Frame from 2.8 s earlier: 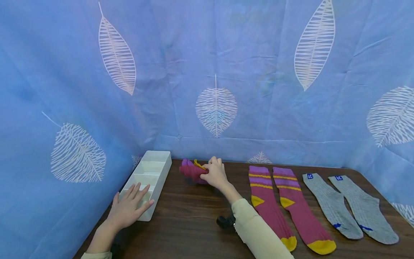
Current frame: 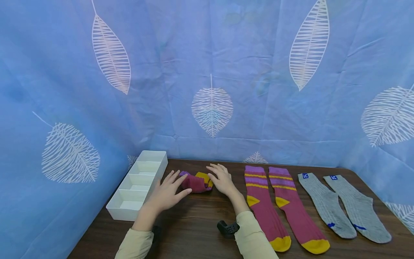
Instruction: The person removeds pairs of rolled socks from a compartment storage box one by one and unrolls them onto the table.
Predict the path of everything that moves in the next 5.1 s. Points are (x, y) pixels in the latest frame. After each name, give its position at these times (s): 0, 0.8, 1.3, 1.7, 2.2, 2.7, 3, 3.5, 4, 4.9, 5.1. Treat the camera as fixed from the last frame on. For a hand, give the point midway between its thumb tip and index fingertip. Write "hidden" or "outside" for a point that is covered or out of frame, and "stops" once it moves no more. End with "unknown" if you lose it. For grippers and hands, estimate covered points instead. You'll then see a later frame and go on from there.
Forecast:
maroon sock with yellow cuff and purple toe: (195, 183) (196, 186) (199, 187) (201, 188) (204, 193) (209, 196) (210, 196) (211, 195) stops
left hand: (194, 182) (201, 189) (201, 188) (204, 185) (209, 190) (212, 196) (214, 195) (214, 197) (213, 195) (215, 187) (215, 187)
right hand: (212, 171) (211, 184) (214, 192) (215, 200) (216, 211) (215, 219) (215, 221) (214, 222) (214, 223) (210, 227) (210, 227)

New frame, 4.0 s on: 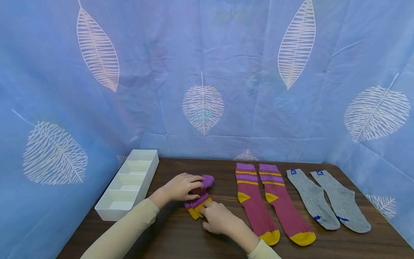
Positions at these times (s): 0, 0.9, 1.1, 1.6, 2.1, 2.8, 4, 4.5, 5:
maroon sock with yellow cuff and purple toe: (201, 194) (201, 191) (202, 191) (201, 189) (199, 188) (198, 186) (196, 185) stops
maroon sock with yellow cuff and purple toe: hidden (188, 198) (189, 199) (188, 196) (187, 193) (186, 191) stops
left hand: (205, 193) (206, 185) (207, 184) (206, 180) (203, 174) (198, 170) (193, 168) (187, 167) (186, 170)

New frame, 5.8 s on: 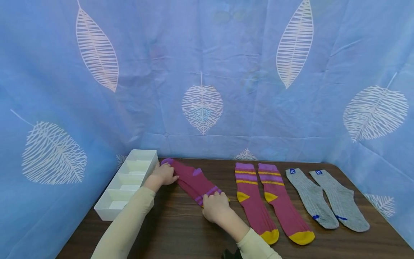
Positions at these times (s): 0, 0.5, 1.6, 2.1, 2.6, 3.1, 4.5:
maroon sock with yellow cuff and purple toe: (195, 180) (192, 176) (188, 184) (193, 189) (203, 195) (212, 197) (223, 199)
maroon sock with yellow cuff and purple toe: (188, 189) (190, 186) (194, 193) (201, 198) (213, 200) hidden (235, 203)
left hand: (180, 175) (177, 183) (184, 214) (196, 231) (213, 242) (229, 246) (234, 250)
right hand: (209, 205) (211, 188) (210, 177) (213, 178) (217, 179) (222, 179) (229, 177)

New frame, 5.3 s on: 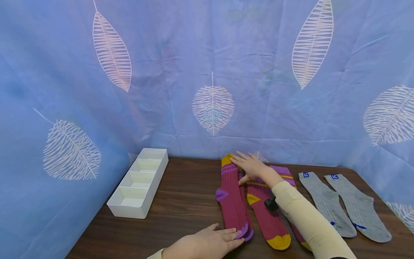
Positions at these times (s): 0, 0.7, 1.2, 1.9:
maroon sock with yellow cuff and purple toe: (231, 198) (222, 194) (207, 195) (206, 195)
left hand: (243, 255) (232, 254) (215, 255) (219, 249)
right hand: (239, 171) (228, 164) (217, 166) (218, 171)

